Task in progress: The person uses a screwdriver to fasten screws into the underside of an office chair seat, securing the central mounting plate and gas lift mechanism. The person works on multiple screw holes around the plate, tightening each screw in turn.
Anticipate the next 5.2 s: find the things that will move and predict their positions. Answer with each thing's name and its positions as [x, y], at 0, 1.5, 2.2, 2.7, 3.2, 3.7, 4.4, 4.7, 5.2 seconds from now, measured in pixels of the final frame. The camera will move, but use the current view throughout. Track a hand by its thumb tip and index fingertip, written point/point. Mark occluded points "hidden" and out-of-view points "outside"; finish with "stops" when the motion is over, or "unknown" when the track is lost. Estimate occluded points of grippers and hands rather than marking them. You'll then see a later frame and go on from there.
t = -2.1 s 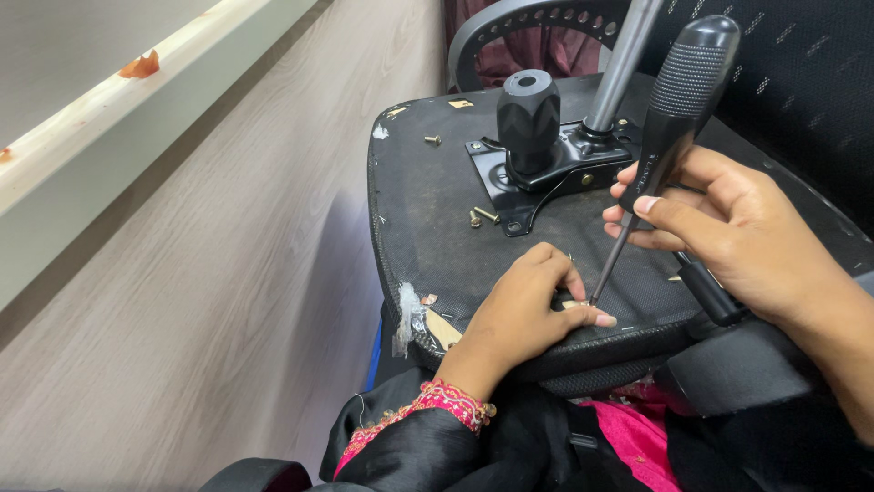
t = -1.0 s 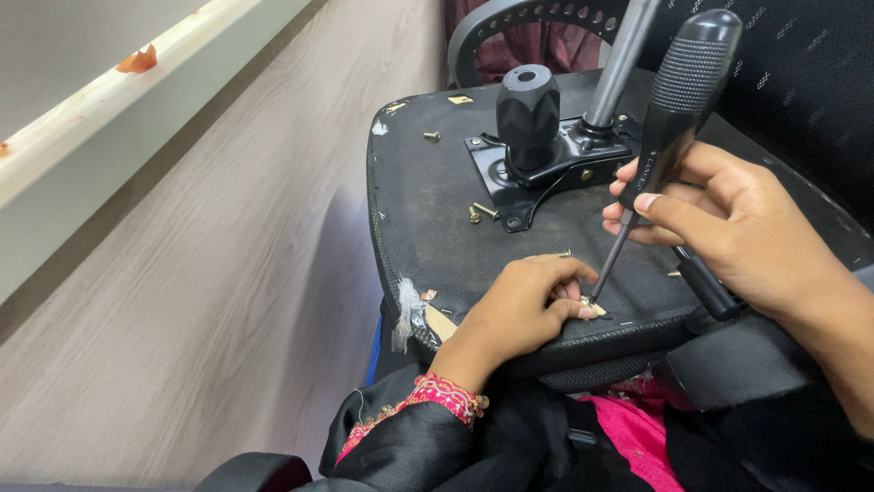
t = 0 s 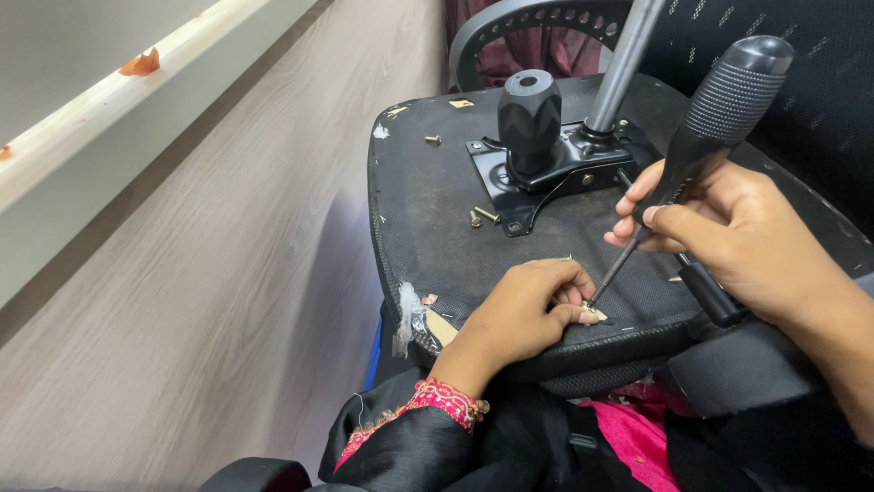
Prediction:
black-handled screwdriver: [683, 167] [671, 162] [668, 157] [665, 159] [676, 159] [656, 159] [670, 157] [666, 156] [675, 160]
right hand: [655, 211]/[633, 198] [625, 223]/[630, 189] [642, 209]/[633, 170] [633, 216]/[635, 166] [645, 211]/[639, 167] [631, 218]/[625, 163] [635, 213]/[635, 176] [641, 205]/[631, 161] [634, 210]/[635, 191]

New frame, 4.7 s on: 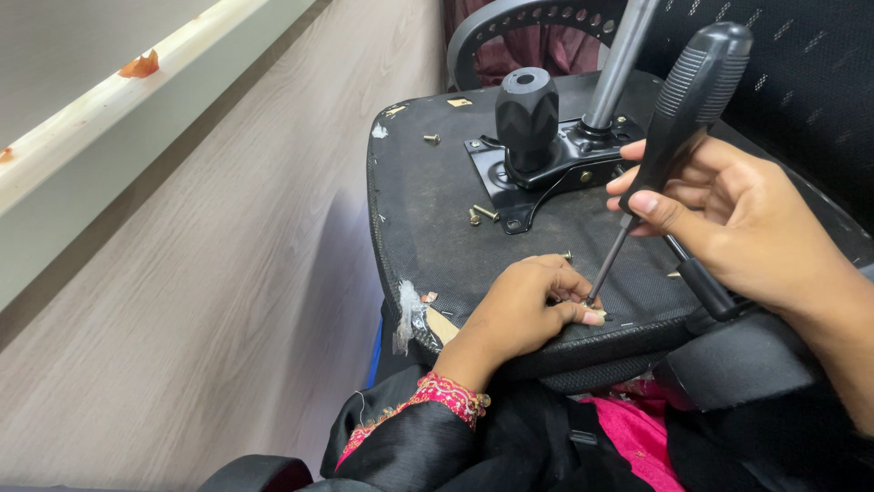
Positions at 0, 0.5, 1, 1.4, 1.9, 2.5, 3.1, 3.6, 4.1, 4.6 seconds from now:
black-handled screwdriver: [662, 152] [672, 156] [648, 174] [654, 158] [658, 163] [662, 159] [662, 156] [659, 156] [666, 154] [666, 160]
right hand: [639, 201]/[628, 157] [631, 206]/[632, 187] [622, 235]/[622, 191] [632, 204]/[616, 178] [632, 218]/[623, 190] [629, 224]/[625, 188] [640, 209]/[626, 159] [626, 217]/[624, 167] [640, 202]/[636, 173] [641, 206]/[642, 164]

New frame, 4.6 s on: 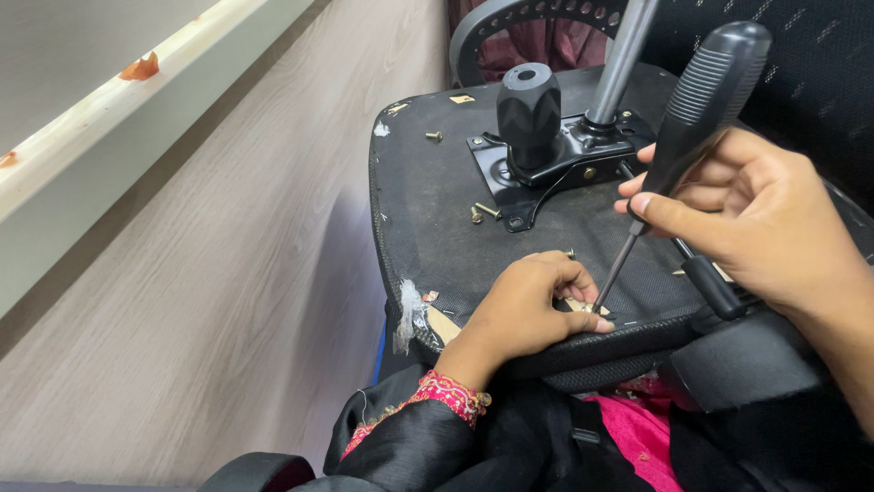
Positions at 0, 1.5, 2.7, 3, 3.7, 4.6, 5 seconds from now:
black-handled screwdriver: [672, 156] [707, 149] [693, 152] [691, 152] [679, 157] [664, 153] [668, 157]
left hand: [606, 330]/[586, 299] [603, 311]/[588, 291] [600, 316]/[587, 297] [597, 316]/[591, 297] [601, 317]/[597, 293] [611, 318]/[583, 301] [603, 322]/[594, 291]
right hand: [646, 203]/[647, 160] [681, 170]/[689, 135] [665, 189]/[672, 144] [666, 189]/[673, 145] [632, 219]/[637, 183] [636, 210]/[623, 172] [631, 210]/[624, 180]

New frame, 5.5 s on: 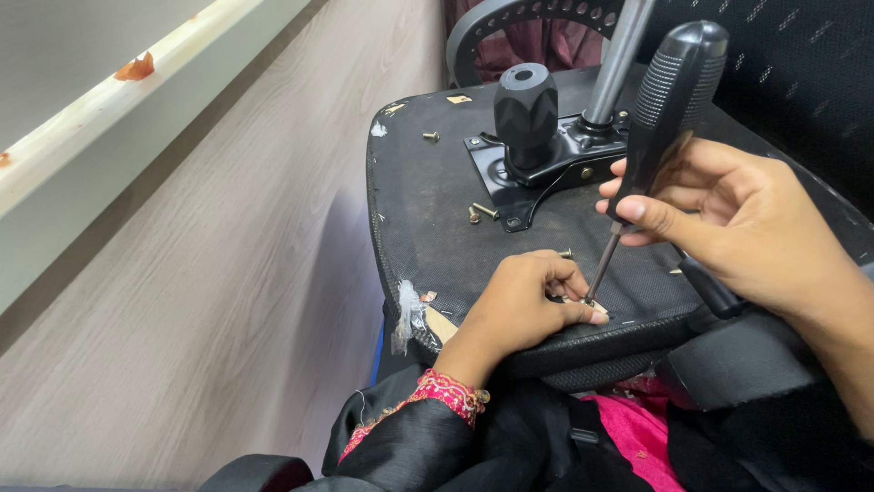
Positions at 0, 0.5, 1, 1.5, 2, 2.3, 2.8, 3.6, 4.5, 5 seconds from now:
black-handled screwdriver: [647, 153] [663, 154] [652, 146] [641, 148] [660, 156] [646, 151] [651, 154] [701, 147] [706, 152] [855, 120]
brass screw: [587, 301] [589, 301] [595, 299] [594, 301] [593, 301] [591, 300] [590, 305] hidden [548, 247] [552, 250]
left hand: [602, 321]/[587, 302] [606, 324]/[575, 303] [600, 312]/[601, 292] [598, 313]/[595, 298] [604, 320]/[581, 302] [603, 318]/[604, 298] [608, 329]/[580, 305] [568, 253]/[566, 257] [553, 259]/[542, 227] [591, 271]/[532, 209]
right hand: [631, 207]/[616, 165] [629, 215]/[632, 180] [634, 200]/[616, 141] [626, 214]/[611, 153] [623, 220]/[622, 181] [625, 211]/[630, 159] [631, 208]/[630, 167] [663, 164]/[688, 130] [669, 161]/[696, 131] [798, 130]/[808, 124]

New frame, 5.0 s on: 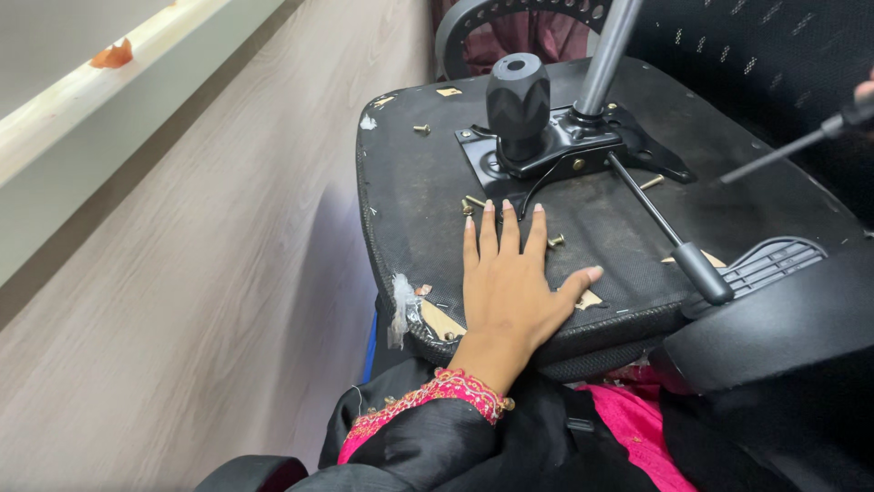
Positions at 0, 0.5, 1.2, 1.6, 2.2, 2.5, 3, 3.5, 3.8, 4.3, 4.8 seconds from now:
black-handled screwdriver: [854, 118] [872, 199] outside outside outside outside [862, 197] [870, 198] [843, 205] stops
upside-down black office chair: [565, 198] [574, 205] [633, 193] [666, 187] [675, 201] [723, 223] stops
left hand: [593, 268]/[532, 205] [605, 283]/[520, 209] [582, 234]/[521, 186] [568, 217]/[522, 178] [560, 210]/[532, 180] [741, 222]/[726, 203] [765, 254]/[763, 221] [792, 263]/[777, 216] [805, 275]/[778, 224] [799, 269]/[765, 231] [821, 271]/[786, 222]
right hand: [798, 127]/[807, 122] [853, 154]/[852, 175] [851, 147]/[847, 178] [873, 160]/[862, 185] [860, 155]/[865, 177] [850, 162]/outside [830, 196]/[862, 172] [836, 197]/[868, 166] [816, 204]/[832, 178] [821, 204]/[822, 172] [846, 199]/[823, 146]

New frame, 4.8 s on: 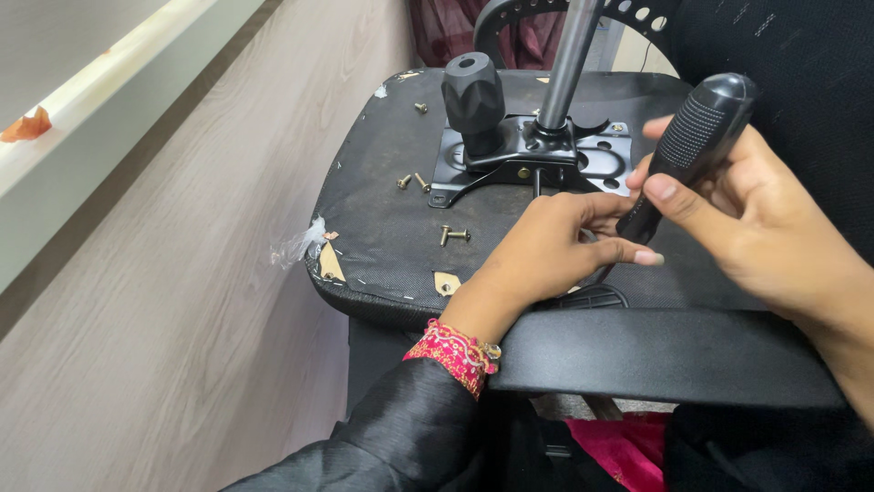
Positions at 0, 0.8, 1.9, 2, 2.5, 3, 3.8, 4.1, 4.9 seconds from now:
black-handled screwdriver: [661, 189] [666, 195] [679, 179] [670, 189] stops
left hand: [653, 263]/[645, 215] [651, 273]/[614, 236] [662, 259]/[632, 219] [660, 272]/[623, 238] [656, 265]/[635, 212] [642, 252]/[652, 209] [642, 251]/[652, 212] [655, 265]/[644, 211] [655, 264]/[641, 214]
right hand: [656, 185]/[658, 134] [655, 173]/[668, 131] [668, 170]/[680, 131] [654, 181]/[665, 138] [658, 182]/[670, 132] [662, 188]/[669, 124] [665, 184]/[672, 121] [651, 197]/[661, 115] [656, 195]/[669, 124]

